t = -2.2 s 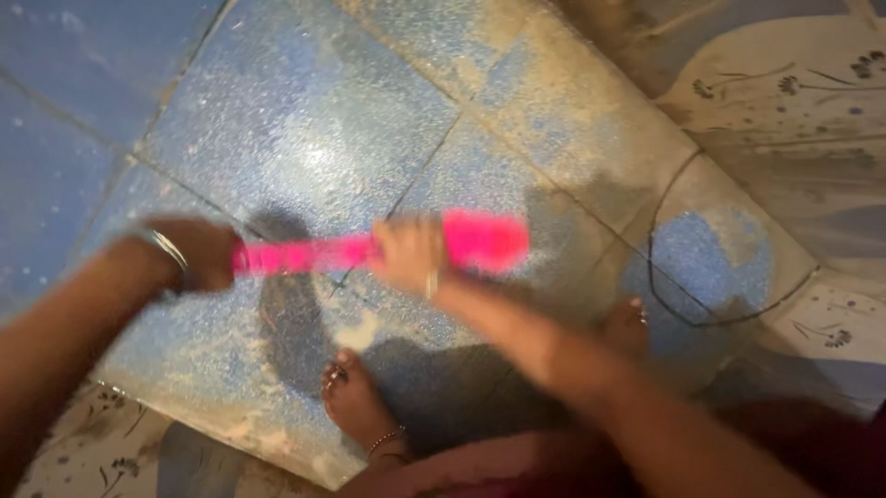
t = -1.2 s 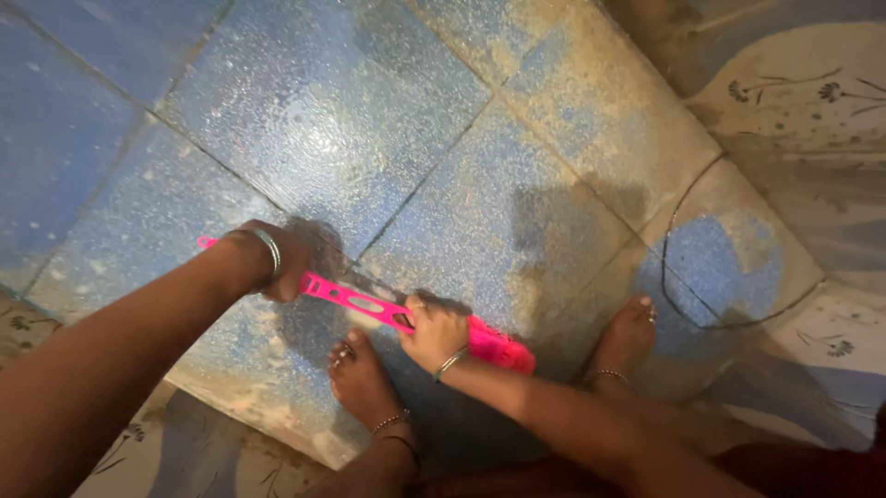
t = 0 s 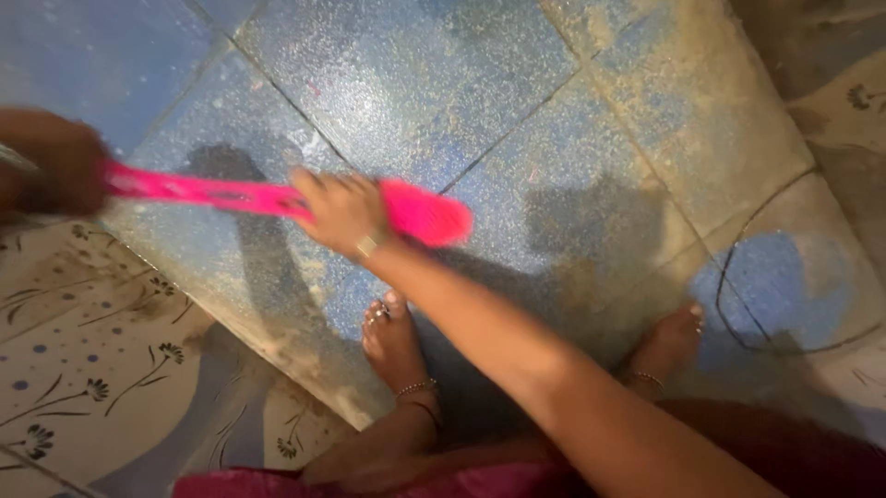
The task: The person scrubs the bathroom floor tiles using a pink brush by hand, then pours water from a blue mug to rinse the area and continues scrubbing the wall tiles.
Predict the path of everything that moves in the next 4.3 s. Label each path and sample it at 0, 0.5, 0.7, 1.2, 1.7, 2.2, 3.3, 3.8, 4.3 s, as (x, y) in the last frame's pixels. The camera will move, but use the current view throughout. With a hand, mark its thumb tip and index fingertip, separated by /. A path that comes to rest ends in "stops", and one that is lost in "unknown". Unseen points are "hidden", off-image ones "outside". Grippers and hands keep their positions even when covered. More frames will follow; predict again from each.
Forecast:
pink long-handled scrub brush: (242, 196) (233, 162) (331, 241) (258, 174) (376, 291) (371, 286) (219, 177) (321, 211) (423, 327)
left hand: (153, 256)/(141, 256) (110, 171)/(102, 172) (220, 239)/(214, 240) (130, 199)/(123, 193) (288, 288)/(271, 286) (270, 300)/(262, 285) (66, 179)/(67, 179) (220, 194)/(196, 196) (285, 274)/(284, 274)
right hand: (292, 210)/(303, 184) (286, 178)/(297, 153) (370, 251)/(384, 232) (305, 174)/(319, 157) (407, 297)/(419, 284) (400, 287)/(415, 281) (274, 190)/(287, 169) (356, 230)/(372, 219) (443, 340)/(455, 309)

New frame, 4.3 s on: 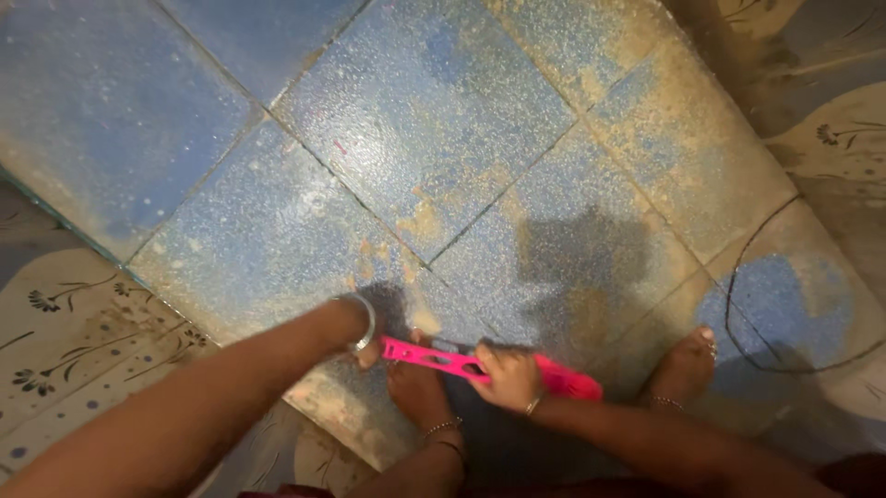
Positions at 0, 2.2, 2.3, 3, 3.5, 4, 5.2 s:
pink long-handled scrub brush: (443, 361) (360, 212) (361, 177) (395, 284) (312, 325) (459, 159) (362, 296)
left hand: (307, 321)/(306, 320) (321, 181)/(309, 175) (289, 166)/(282, 162) (320, 318)/(312, 291) (231, 374)/(213, 365) (386, 200)/(363, 194) (280, 305)/(269, 296)
right hand: (464, 372)/(472, 340) (401, 221)/(407, 198) unknown

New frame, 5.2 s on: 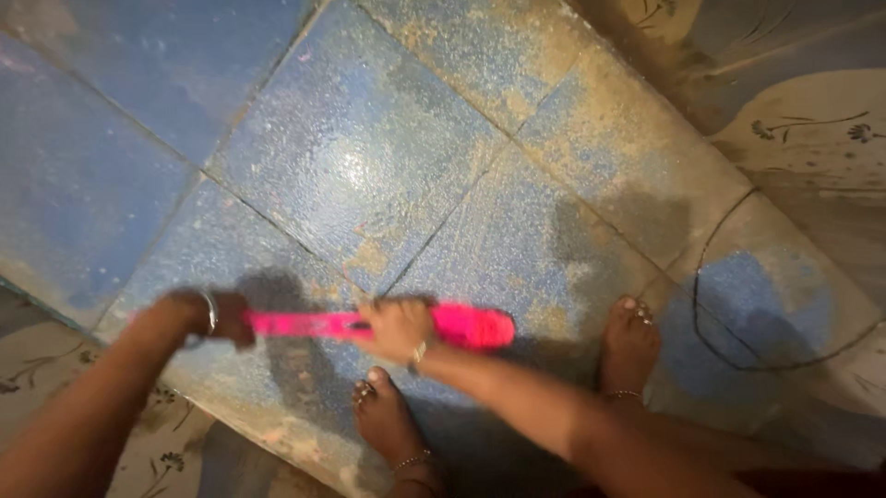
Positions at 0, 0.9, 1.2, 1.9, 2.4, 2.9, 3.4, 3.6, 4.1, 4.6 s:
pink long-handled scrub brush: (330, 325) (258, 287) (314, 329) (340, 209) (395, 244) (392, 310) (387, 234) (288, 348) (423, 189) (253, 353)
left hand: (243, 343)/(234, 334) (199, 274)/(180, 274) (246, 304)/(229, 306) (282, 226)/(252, 227) (324, 251)/(301, 249) (316, 324)/(317, 314) (329, 257)/(311, 268) (263, 301)/(243, 311) (366, 231)/(346, 240) (239, 324)/(207, 336)
right hand: (338, 336)/(362, 312) (296, 306)/(307, 274) (346, 344)/(357, 314) (371, 214)/(390, 189) (423, 258)/(442, 239) (421, 307)/(437, 292) (424, 229)/(425, 210) (315, 341)/(338, 327) (447, 184)/(459, 156) (294, 341)/(317, 320)

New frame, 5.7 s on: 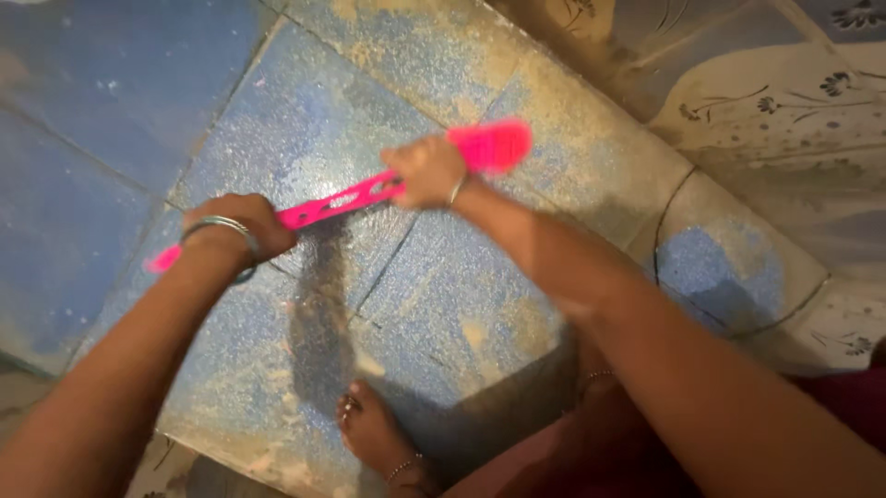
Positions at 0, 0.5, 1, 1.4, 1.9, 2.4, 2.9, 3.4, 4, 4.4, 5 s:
pink long-handled scrub brush: (349, 199) (485, 286) (384, 186) (413, 229) (425, 183) (423, 160) (524, 97) (534, 80) (431, 133) (528, 165) (304, 190)
left hand: (293, 233)/(266, 249) (429, 316)/(427, 297) (338, 242)/(319, 231) (368, 271)/(355, 266) (383, 223)/(366, 221) (358, 213)/(341, 197) (436, 99)/(426, 81) (447, 65)/(435, 59) (354, 164)/(336, 173) (449, 185)/(436, 165) (234, 320)/(207, 290)
right hand: (387, 192)/(398, 176) (516, 286)/(525, 268) (415, 172)/(420, 142) (445, 214)/(450, 191) (458, 168)/(465, 144) (470, 154)/(471, 128) (565, 123)/(571, 94) (560, 91)/(579, 84) (470, 131)/(475, 111) (564, 177)/(566, 157) (379, 144)/(359, 117)

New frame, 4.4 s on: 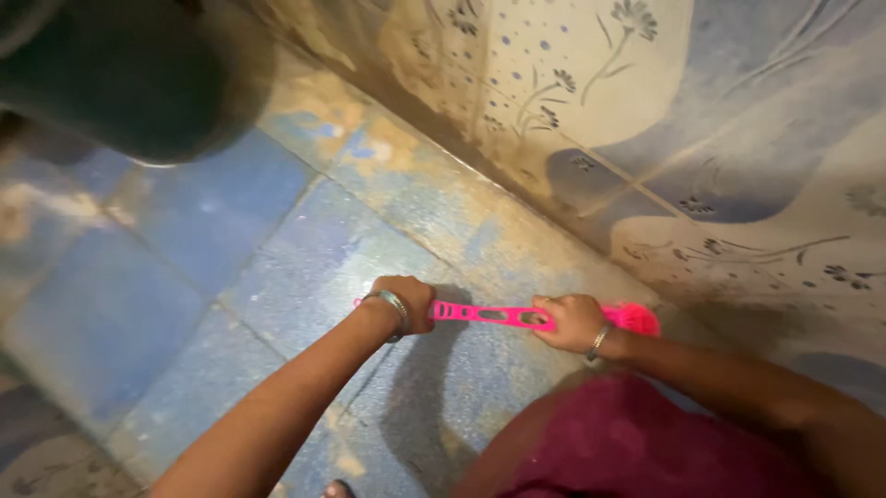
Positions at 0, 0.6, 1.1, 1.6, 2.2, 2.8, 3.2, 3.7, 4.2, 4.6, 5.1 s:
pink long-handled scrub brush: (498, 315) (314, 319) (179, 282) (199, 301) (102, 412) (293, 383) (310, 395) (274, 377) (254, 361) (284, 457) (261, 311)
left hand: (428, 325)/(423, 308) (240, 411)/(229, 385) (102, 346)/(120, 325) (110, 347)/(132, 329) outside/(24, 462) (345, 446)/(343, 443) (159, 491)/(155, 492) outside outside outside outside
right hand: (532, 328)/(534, 312) (374, 292)/(363, 273) (223, 267)/(220, 249) (249, 292)/(246, 278) (161, 397)/(163, 370) (261, 338)/(272, 336) (275, 414)/(303, 400) (236, 410)/(272, 385) (210, 388)/(245, 363) (243, 495)/(270, 466) (211, 330)/(253, 317)

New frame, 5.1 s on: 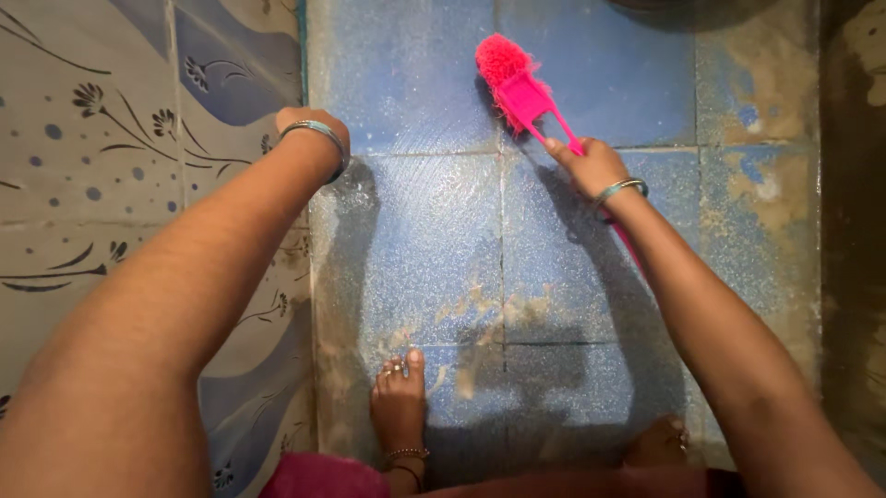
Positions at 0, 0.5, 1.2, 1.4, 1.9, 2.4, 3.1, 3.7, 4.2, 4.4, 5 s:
pink long-handled scrub brush: (588, 173) (524, 241) (496, 286) (488, 318) (551, 331) (622, 336) (623, 288) (591, 297) (558, 322) (569, 221) (523, 162)
left hand: (326, 156)/(326, 142) (340, 153)/(343, 142) (342, 155)/(346, 145) (343, 153)/(348, 142) (348, 156)/(351, 147) (366, 138)/(361, 138) (376, 151)/(371, 150) (376, 156)/(377, 152) (374, 160)/(377, 153) (376, 164)/(380, 156) (495, 240)/(483, 224)
right hand: (548, 142)/(568, 164) (486, 224)/(505, 236) (451, 269)/(476, 272) (442, 305)/(468, 295) (500, 312)/(518, 300) (559, 322)/(575, 310) (569, 283)/(592, 280) (536, 290)/(557, 281) (505, 312)/(527, 298) (526, 213)/(551, 214) (538, 108)/(534, 129)

